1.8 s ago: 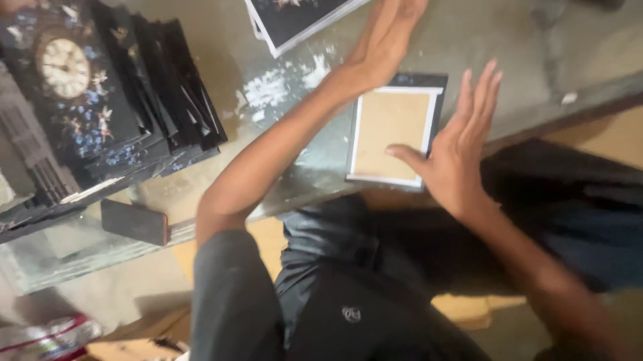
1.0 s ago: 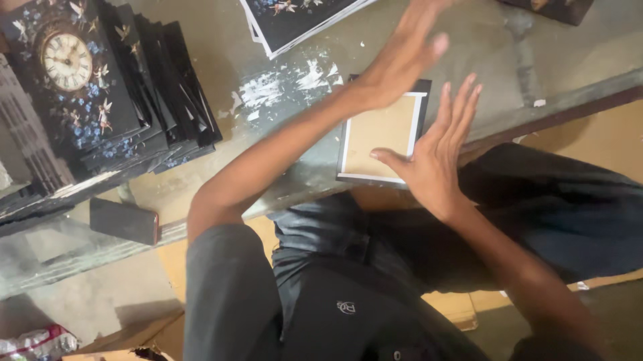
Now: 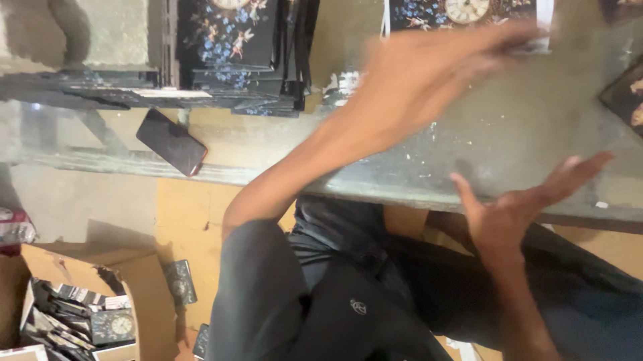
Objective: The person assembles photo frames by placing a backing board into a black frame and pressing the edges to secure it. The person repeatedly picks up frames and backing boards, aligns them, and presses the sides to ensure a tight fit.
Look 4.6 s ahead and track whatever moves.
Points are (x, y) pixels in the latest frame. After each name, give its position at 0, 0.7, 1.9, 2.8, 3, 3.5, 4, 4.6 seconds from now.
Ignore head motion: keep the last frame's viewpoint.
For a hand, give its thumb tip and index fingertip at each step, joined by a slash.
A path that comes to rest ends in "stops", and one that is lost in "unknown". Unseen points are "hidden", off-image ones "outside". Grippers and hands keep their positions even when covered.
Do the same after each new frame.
clock-print wrapped board: (497, 42) outside outside stops
clock-print wrapped board: (462, 12) (462, 12) (462, 12) (462, 12) (462, 12) (462, 12) (462, 12) outside
left hand: (457, 91)/(481, 53) (367, 29)/outside (514, 89)/(535, 73) (539, 67)/(523, 62) (529, 69)/(521, 64) (526, 74)/(531, 69) (536, 78)/(534, 65) (551, 16)/(537, 16)
right hand: (451, 183)/(563, 166) (460, 154)/(565, 111) (541, 77)/(558, 71) (534, 75)/(543, 73) (530, 80)/(539, 75) (525, 86)/(536, 80) (528, 84)/(535, 78) (500, 89)/(514, 85)

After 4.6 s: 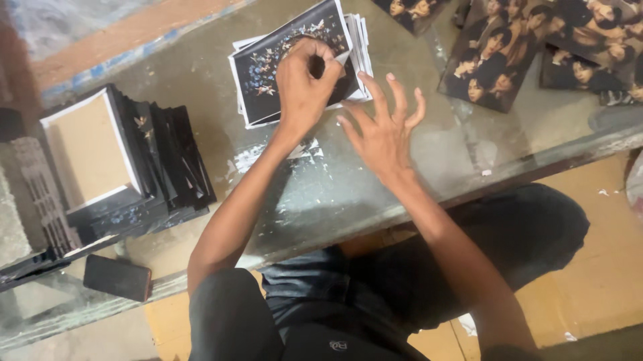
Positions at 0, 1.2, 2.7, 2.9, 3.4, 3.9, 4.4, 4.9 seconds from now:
clock-print wrapped board: (289, 62) (360, 197) (359, 184) (363, 175) (359, 178) (359, 181) (355, 184) (357, 200)
left hand: (333, 60)/(326, 63) (330, 195)/(357, 165) (372, 196)/(354, 147) (336, 196)/(309, 147) (355, 195)/(328, 145) (330, 182)/(303, 142) (340, 151)/(319, 162) (307, 151)/(336, 106)
right hand: (344, 114)/(352, 107) (376, 180)/(374, 160) (362, 193)/(394, 142) (369, 186)/(410, 138) (356, 190)/(371, 143) (375, 182)/(407, 144) (349, 205)/(405, 137) (393, 204)/(390, 192)

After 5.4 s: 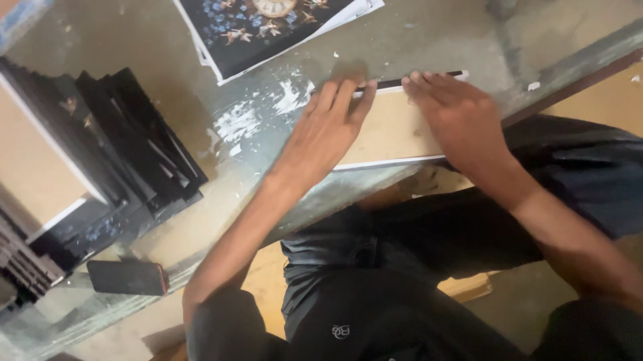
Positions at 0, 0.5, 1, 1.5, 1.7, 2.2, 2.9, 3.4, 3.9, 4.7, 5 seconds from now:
clock-print wrapped board: (394, 122) (385, 120) (398, 122) (416, 104) (411, 115) (397, 129) (394, 136) (393, 144) (380, 147) (371, 155) (368, 154)
left hand: (340, 125)/(368, 81) (341, 130)/(358, 95) (369, 111)/(350, 71) (377, 132)/(387, 113) (369, 129)/(388, 97) (359, 78)/(374, 74) (367, 79)/(370, 67) (353, 103)/(363, 84) (366, 108)/(362, 73) (397, 60)/(418, 28) (401, 72)/(434, 52)
right hand: (417, 102)/(412, 81) (380, 144)/(397, 82) (396, 160)/(448, 72) (458, 101)/(467, 52) (475, 73)/(445, 74) (452, 70)/(437, 73) (443, 78)/(432, 77) (447, 104)/(432, 87) (419, 97)/(431, 94) (392, 142)/(387, 116) (391, 141)/(430, 88)

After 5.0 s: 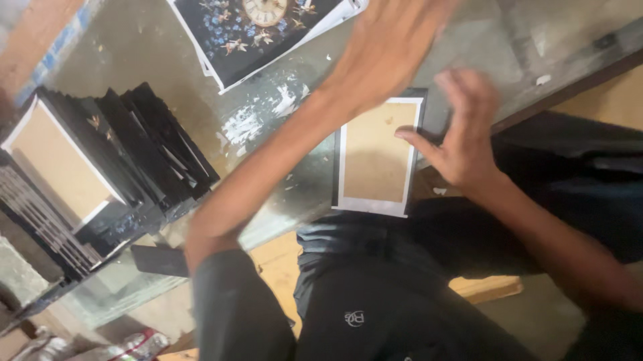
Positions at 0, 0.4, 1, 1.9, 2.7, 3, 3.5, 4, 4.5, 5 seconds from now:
clock-print wrapped board: (378, 152) (365, 146) (422, 45) (418, 123) (401, 128) (396, 127) (402, 124) (383, 121) (377, 116) (371, 102)
left hand: (415, 58)/(452, 33) (458, 36)/(476, 3) (359, 123)/(361, 77) (363, 71)/(386, 85) (348, 85)/(367, 65) (366, 116)/(378, 73) (387, 25)/(386, 14) (476, 15)/outside (338, 91)/(344, 51) (330, 116)/(341, 46)
right hand: (404, 136)/(445, 79) (386, 140)/(470, 66) (440, 112)/(589, 47) (501, 56)/(457, 67) (434, 80)/(431, 58) (426, 81)/(427, 69) (403, 138)/(396, 89) (400, 132)/(471, 51) (384, 178)/(395, 82) (368, 166)/(393, 65)

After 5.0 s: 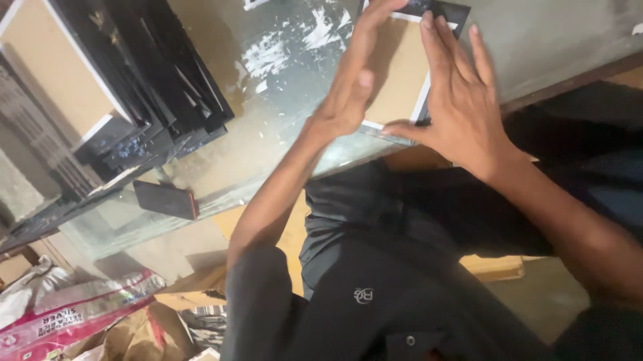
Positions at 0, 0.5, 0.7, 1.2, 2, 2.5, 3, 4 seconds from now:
clock-print wrapped board: (404, 68) (395, 53) (390, 49) (68, 69) (74, 58) stops
clock-print wrapped board: outside outside outside outside outside outside outside (323, 3)
left hand: (366, 66)/(386, 2) outside outside (105, 110)/(59, 79) outside outside outside outside
right hand: (387, 136)/(436, 26) (389, 129)/(432, 22) (395, 119)/(458, 25) (413, 99)/(487, 5) (417, 72)/outside (416, 76)/outside outside (440, 31)/outside

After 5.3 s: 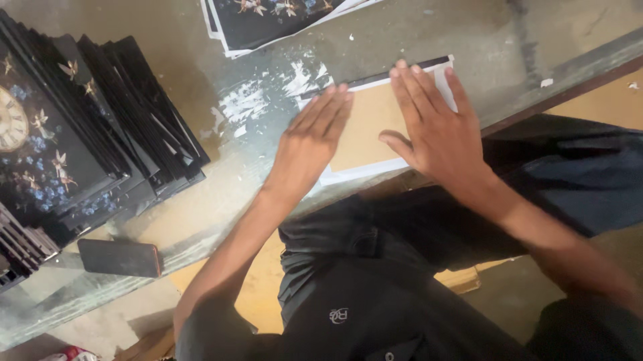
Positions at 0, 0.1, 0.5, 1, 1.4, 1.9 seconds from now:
clock-print wrapped board: (380, 120) (374, 122) (357, 119) (372, 134) (398, 152) (396, 113)
left hand: (330, 130)/(345, 96) (317, 133)/(330, 100) (341, 90)/(318, 80) (317, 103)/(335, 51) (364, 161)/(396, 114) (348, 105)/(374, 69)
right hand: (378, 137)/(398, 73) (382, 138)/(420, 68) (364, 156)/(425, 51) (425, 139)/(416, 127) (407, 134)/(405, 118) (438, 84)/(429, 70)

